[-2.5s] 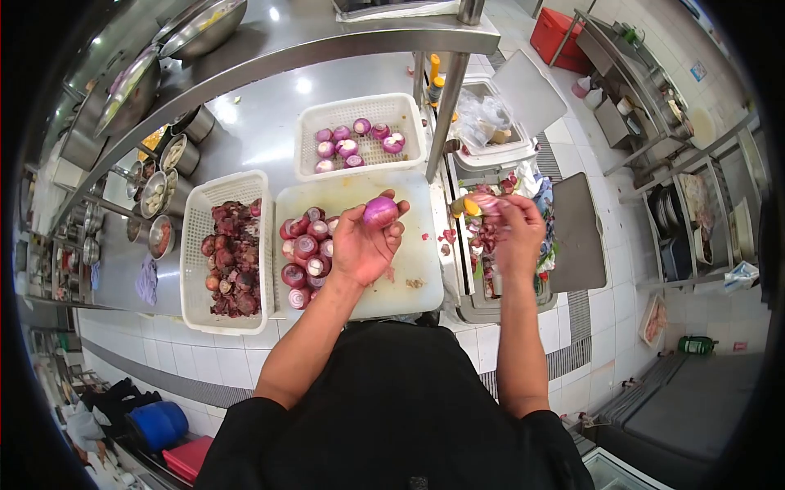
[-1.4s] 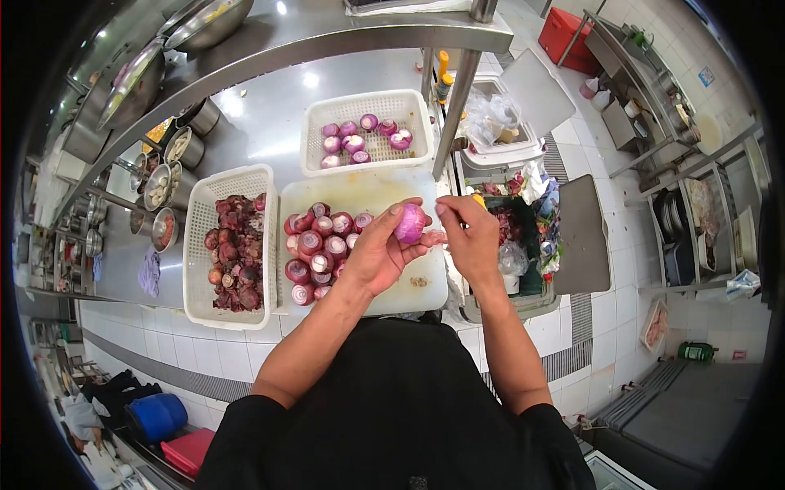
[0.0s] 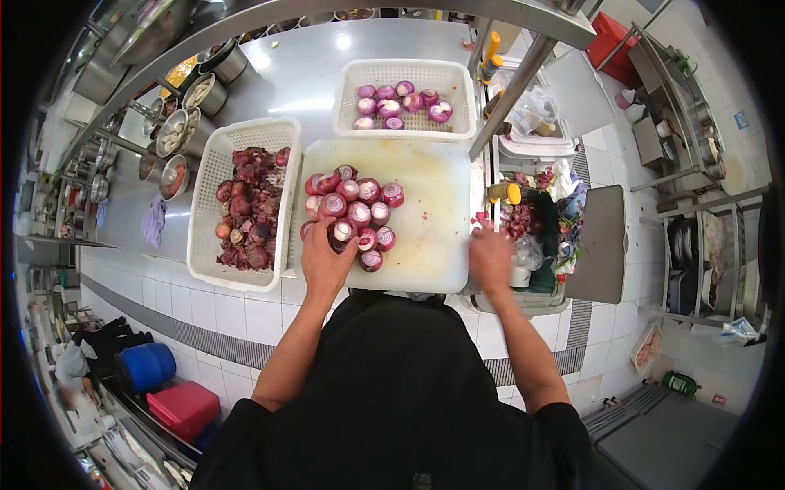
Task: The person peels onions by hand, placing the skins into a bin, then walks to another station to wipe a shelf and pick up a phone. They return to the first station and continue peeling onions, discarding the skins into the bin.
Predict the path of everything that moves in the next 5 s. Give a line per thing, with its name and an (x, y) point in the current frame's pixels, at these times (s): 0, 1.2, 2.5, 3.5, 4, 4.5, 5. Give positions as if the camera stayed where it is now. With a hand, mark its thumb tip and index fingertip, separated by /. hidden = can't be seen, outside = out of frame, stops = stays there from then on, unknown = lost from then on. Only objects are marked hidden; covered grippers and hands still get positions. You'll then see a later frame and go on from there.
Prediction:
small red onion: (342, 232) (417, 223) (414, 215) (420, 218) (416, 213) (403, 174) (455, 208)
piece of onion skin: hidden hidden (448, 217) (452, 225) (445, 212) (522, 235) hidden
left hand: (356, 240)/(333, 214) (427, 241)/(427, 196) (425, 212)/(428, 198) (432, 218)/(420, 199) (420, 212)/(427, 188) (398, 167)/(405, 163) (462, 227)/(469, 192)
right hand: (474, 247)/(477, 243) (439, 236)/(440, 210) (449, 220)/(446, 204) (433, 228)/(440, 211) (456, 212)/(455, 208) (526, 233)/(523, 230) (470, 224)/(472, 206)

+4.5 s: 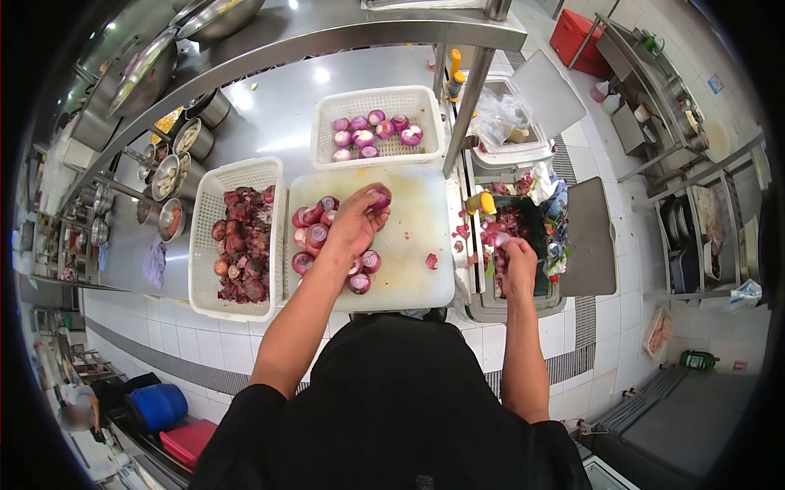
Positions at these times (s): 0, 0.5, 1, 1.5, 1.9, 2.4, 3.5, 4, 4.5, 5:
small red onion: (378, 198) (423, 223) (410, 216) hidden hidden hidden hidden hidden hidden hidden
trimmed red onion: hidden hidden hidden hidden (280, 224) (348, 252) (378, 248) (381, 243) (383, 241) (376, 250)
small scrap of onion skin: hidden hidden (439, 217) (517, 240) hidden hidden hidden hidden hidden hidden
left hand: (372, 192)/(379, 187) (431, 239)/(435, 206) (409, 216)/(416, 200) (328, 199)/(310, 175) (324, 238)/(302, 217) (363, 266)/(362, 221) (389, 267)/(385, 221) (384, 248)/(388, 219) (398, 247)/(390, 219) (368, 247)/(388, 221)
right hand: (504, 238)/(502, 236) (439, 236)/(439, 218) (443, 213)/(444, 210) (516, 237)/(519, 231) (429, 245)/(427, 246) (383, 249)/(373, 230) (406, 245)/(399, 223) (416, 230)/(413, 214) (400, 251)/(395, 217) (414, 235)/(404, 228)

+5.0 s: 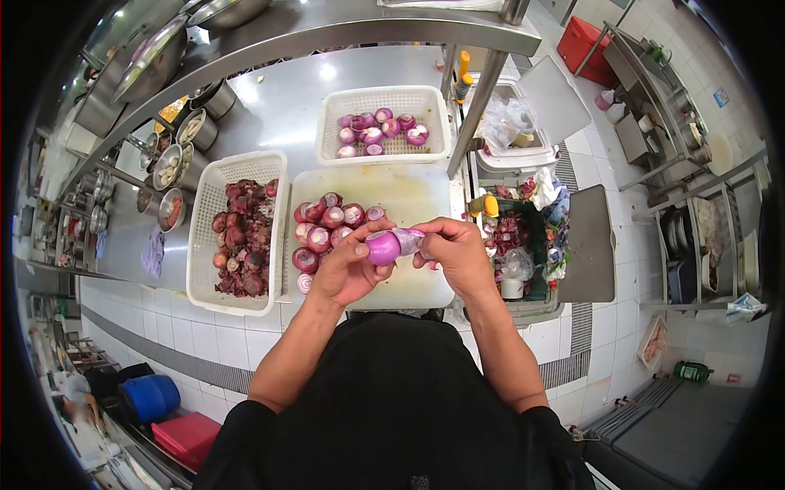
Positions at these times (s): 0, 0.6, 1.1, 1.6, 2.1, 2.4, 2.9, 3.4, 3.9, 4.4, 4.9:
trimmed red onion: (383, 247) (392, 226) (383, 141) (384, 118) stops
trimmed red onion: hidden hidden hidden (305, 206) (377, 222) (397, 231) (400, 235) (401, 240) (400, 233) (411, 239) (406, 230)
piece of onion skin: (410, 240) (430, 225) (503, 248) hidden hidden hidden hidden hidden hidden hidden hidden
left hand: (373, 245)/(394, 219) (381, 224)/(402, 205) (369, 146)/(380, 152) (326, 223)/(328, 200) (374, 241)/(385, 199) (401, 247)/(403, 208) (398, 246)/(406, 211) (401, 252)/(405, 216) (404, 238)/(408, 210) (417, 250)/(417, 220) (397, 225)/(407, 204)
right hand: (420, 235)/(410, 227) (453, 221)/(445, 214) (516, 253)/(515, 245) (485, 241)/(485, 229) (420, 239)/(416, 224) (427, 243)/(425, 221) (421, 247)/(419, 221) (427, 247)/(421, 225) (434, 230)/(435, 214) (432, 235)/(427, 212) (431, 230)/(425, 215)

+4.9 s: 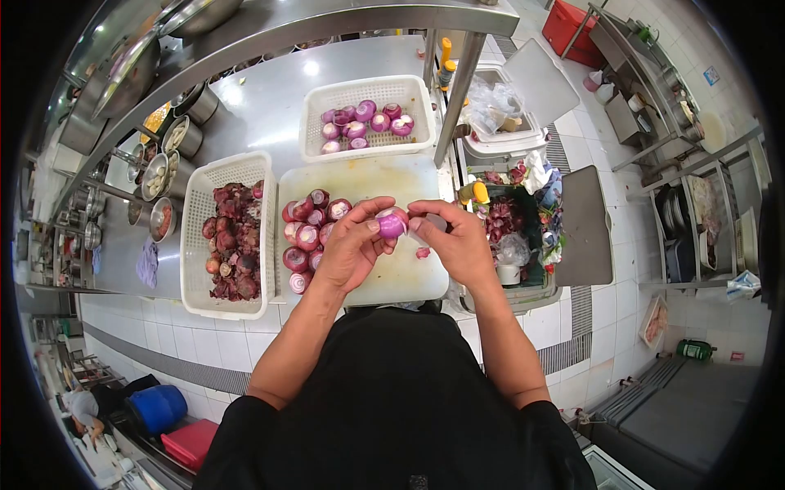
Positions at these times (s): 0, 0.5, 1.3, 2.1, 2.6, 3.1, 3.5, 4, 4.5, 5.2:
trimmed red onion: hidden hidden hidden (370, 221) (384, 222) (386, 225) (383, 222) (389, 223) (378, 223) (386, 228)
piece of onion skin: (418, 224) (419, 222) (496, 239) hidden hidden hidden hidden hidden hidden hidden
left hand: (381, 219)/(390, 197) (398, 233)/(397, 203) (336, 151)/(331, 141) (369, 246)/(378, 201) (386, 239)/(390, 193) (391, 240)/(393, 196) (397, 231)/(389, 195) (397, 231)/(392, 198) (385, 223)/(384, 195) (397, 240)/(389, 203)
right hand: (417, 221)/(410, 207) (415, 226)/(410, 203) (499, 230)/(492, 228) (403, 225)/(397, 211) (407, 232)/(403, 205) (414, 229)/(409, 204) (420, 213)/(415, 201) (407, 237)/(405, 206) (415, 223)/(409, 208) (401, 238)/(395, 208)

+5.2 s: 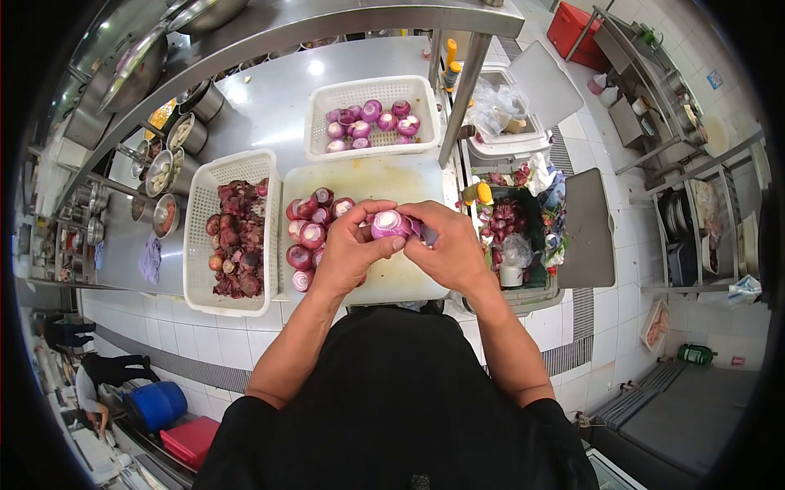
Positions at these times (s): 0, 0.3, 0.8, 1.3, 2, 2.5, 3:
trimmed red onion: (390, 227) (386, 222) (379, 189) hidden hidden hidden hidden
trimmed red onion: hidden hidden hidden (306, 205) (363, 224) (371, 232) (378, 233)
piece of onion skin: (424, 232) (418, 218) (451, 222) hidden hidden hidden hidden
left hand: (401, 238)/(394, 201) (385, 227)/(391, 193) (367, 181)/(377, 181) (312, 210)/(298, 195) (360, 241)/(361, 197) (377, 251)/(374, 205) (379, 242)/(381, 202)
right hand: (405, 236)/(400, 206) (423, 217)/(419, 203) (456, 222)/(450, 213) (510, 222)/(520, 210) (383, 235)/(382, 200) (395, 243)/(391, 214) (407, 228)/(399, 211)

